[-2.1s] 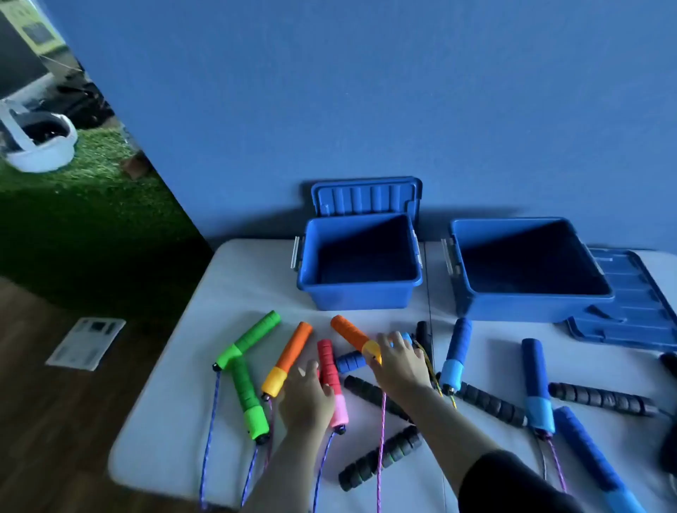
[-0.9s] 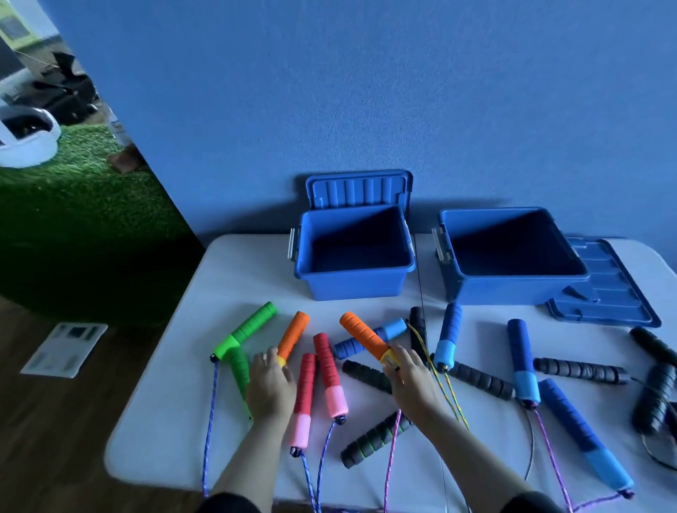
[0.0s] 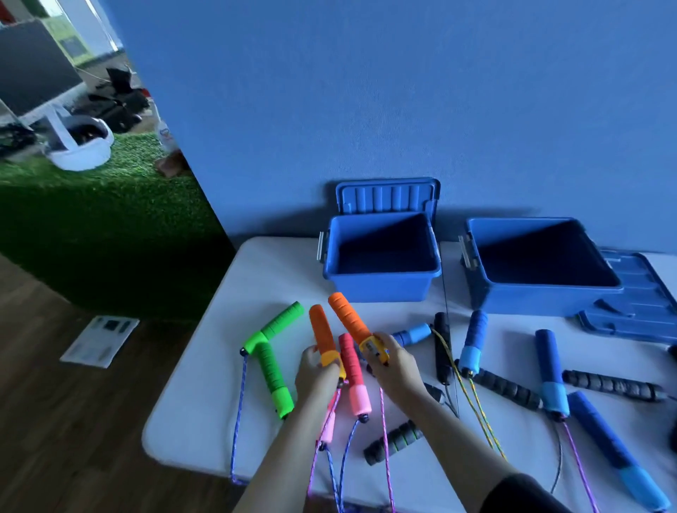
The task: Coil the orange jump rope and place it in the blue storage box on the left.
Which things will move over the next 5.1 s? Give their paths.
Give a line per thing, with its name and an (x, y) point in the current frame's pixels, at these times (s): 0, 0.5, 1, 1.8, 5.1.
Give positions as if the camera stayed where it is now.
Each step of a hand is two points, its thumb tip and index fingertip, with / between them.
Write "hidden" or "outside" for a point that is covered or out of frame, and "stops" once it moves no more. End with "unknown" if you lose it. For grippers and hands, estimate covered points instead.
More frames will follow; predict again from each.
orange-handled jump rope: (350, 326) (348, 336) (356, 350) (375, 351) (433, 375)
left hand: (335, 357)/(328, 352) (362, 355)/(355, 350) (358, 350)/(320, 320) (380, 378)/(386, 340) unknown
right hand: (366, 349)/(370, 340) (366, 352)/(367, 342) (373, 367)/(373, 342) (397, 331)/(388, 328) (444, 341)/(440, 334)

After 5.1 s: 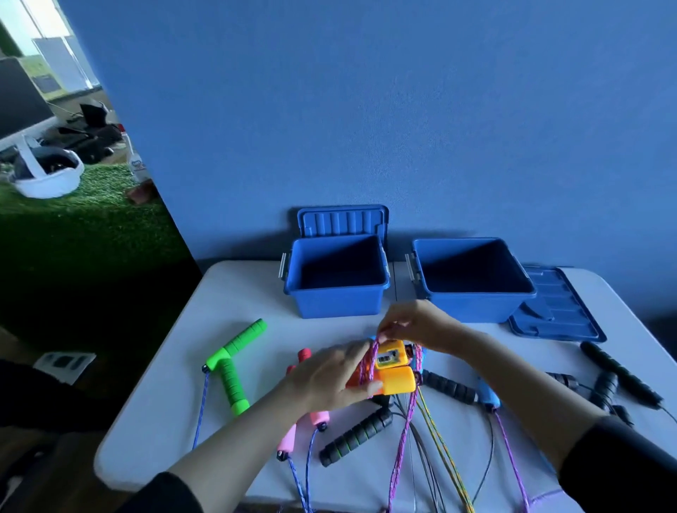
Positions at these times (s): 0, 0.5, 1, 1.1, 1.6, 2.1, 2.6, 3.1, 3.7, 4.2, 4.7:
orange-handled jump rope: (372, 367) (348, 301) (361, 367) (368, 376) (360, 339) (349, 355) (369, 345) (324, 314) (364, 384) (366, 382) (359, 377)
right hand: (381, 336)/(379, 332) (375, 357)/(369, 366) (369, 333)/(370, 338) (378, 331)/(377, 334) (384, 359)/(382, 372) (367, 339)/(369, 345) (406, 337)/(399, 341) (367, 373)/(374, 389) (385, 342)/(379, 341) (389, 354)/(381, 346) (388, 357)/(384, 350)

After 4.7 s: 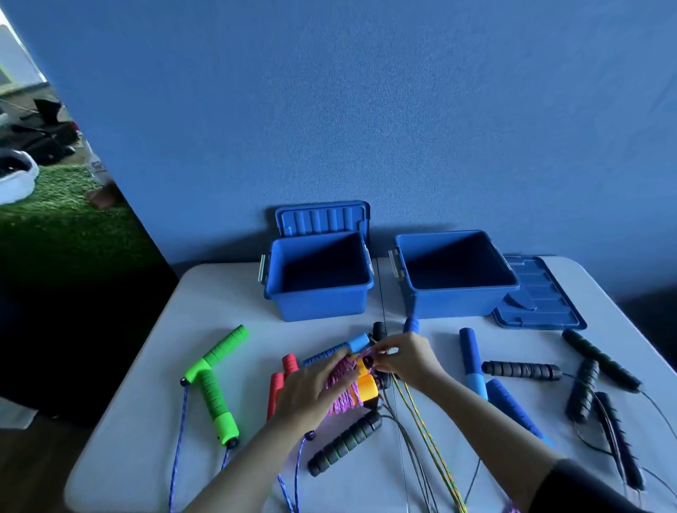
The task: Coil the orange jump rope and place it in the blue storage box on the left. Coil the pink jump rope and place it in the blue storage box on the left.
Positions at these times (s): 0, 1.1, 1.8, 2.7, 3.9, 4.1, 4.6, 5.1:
orange-handled jump rope: (345, 385) (338, 361) (350, 361) (342, 356) (303, 266) (300, 272) stops
left hand: (359, 368)/(352, 347) (334, 339)/(331, 333) (338, 329)/(340, 333) (329, 327)/(322, 317) (286, 289)/(270, 273) (284, 288)/(271, 278) (284, 285)/(271, 275) (281, 332)/(270, 304)
right hand: (374, 361)/(370, 354) (369, 358)/(371, 356) (367, 351)/(371, 358) (340, 374)/(353, 331) (304, 262)/(310, 251) (296, 272)/(300, 262) (299, 277)/(304, 276) (315, 309)/(312, 294)

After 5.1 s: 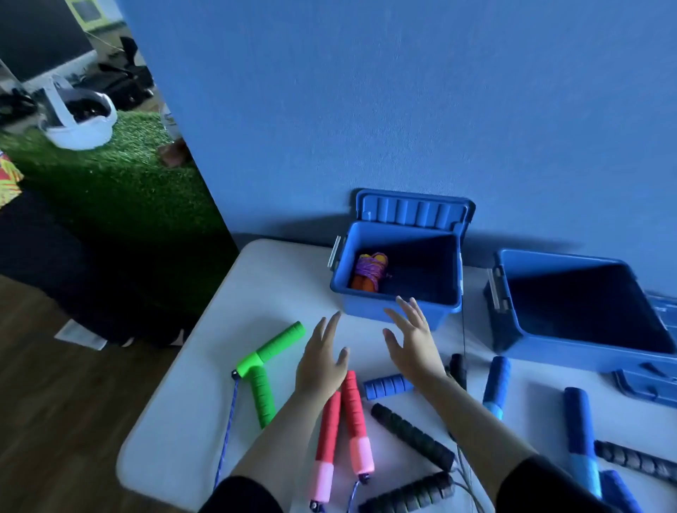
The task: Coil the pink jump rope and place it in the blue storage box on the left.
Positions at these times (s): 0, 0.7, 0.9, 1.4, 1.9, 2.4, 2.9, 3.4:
pink-handled jump rope: (346, 435) (340, 436) (332, 423) (335, 415) (399, 438) (477, 438) (486, 432) (485, 410)
left hand: (345, 348)/(336, 311) (334, 442)/(326, 394) (329, 434)/(312, 387) (339, 418)/(310, 389) (409, 486)/(396, 390) (486, 481)/(480, 413) (490, 467)/(509, 433) (494, 448)/(513, 429)
right hand: (389, 331)/(387, 310) (349, 445)/(349, 405) (341, 449)/(347, 436) (343, 440)/(344, 428) (416, 481)/(407, 447) (509, 462)/(504, 436) (526, 456)/(520, 423) (538, 415)/(520, 399)

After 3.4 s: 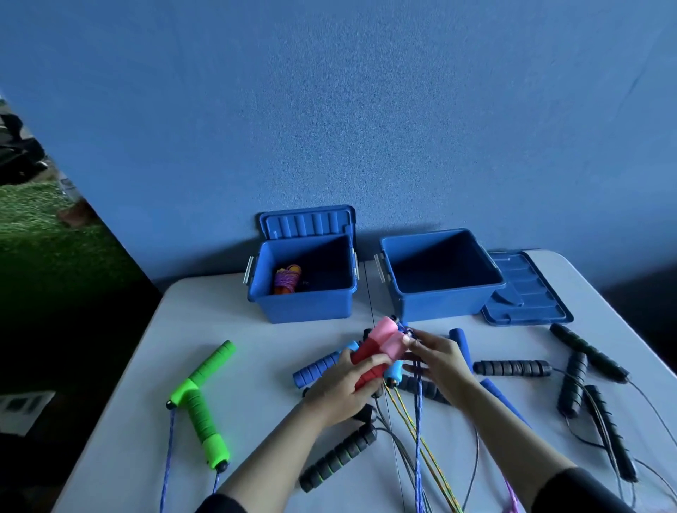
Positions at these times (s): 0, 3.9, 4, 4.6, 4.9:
pink-handled jump rope: (376, 353) (328, 371) (344, 394) (345, 379) (333, 352)
left hand: (382, 376)/(391, 357) (327, 386)/(325, 350) unknown
right hand: (403, 339)/(397, 336) (334, 379)/(346, 386) (345, 365)/(351, 370) (382, 355)/(381, 372) (353, 372)/(348, 395)

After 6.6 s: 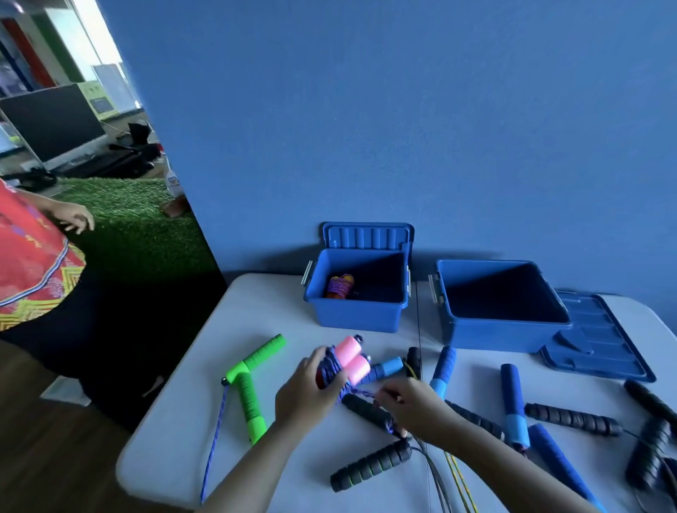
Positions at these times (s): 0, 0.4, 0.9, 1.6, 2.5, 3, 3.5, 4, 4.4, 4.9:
pink-handled jump rope: (336, 368) (367, 405) (379, 409) (387, 415) (390, 420) (389, 412) (387, 412) (387, 414) (382, 418) (384, 404)
left hand: (347, 371)/(334, 351) (377, 411)/(370, 373) (389, 403)/(369, 386) (396, 403)/(379, 382) (400, 399)/(378, 391) (393, 392)/(376, 384) (385, 398)/(371, 385) (387, 399)/(385, 374) (382, 397)/(387, 372) (401, 402)/(382, 366)
right hand: (379, 393)/(383, 408) (380, 378)/(380, 391) (382, 376)/(390, 379) (389, 379)/(397, 382) (401, 386)/(400, 384) (409, 379)/(399, 374) (421, 385)/(406, 379) (418, 389)/(410, 383) (420, 394)/(412, 388) (408, 380)/(398, 376)

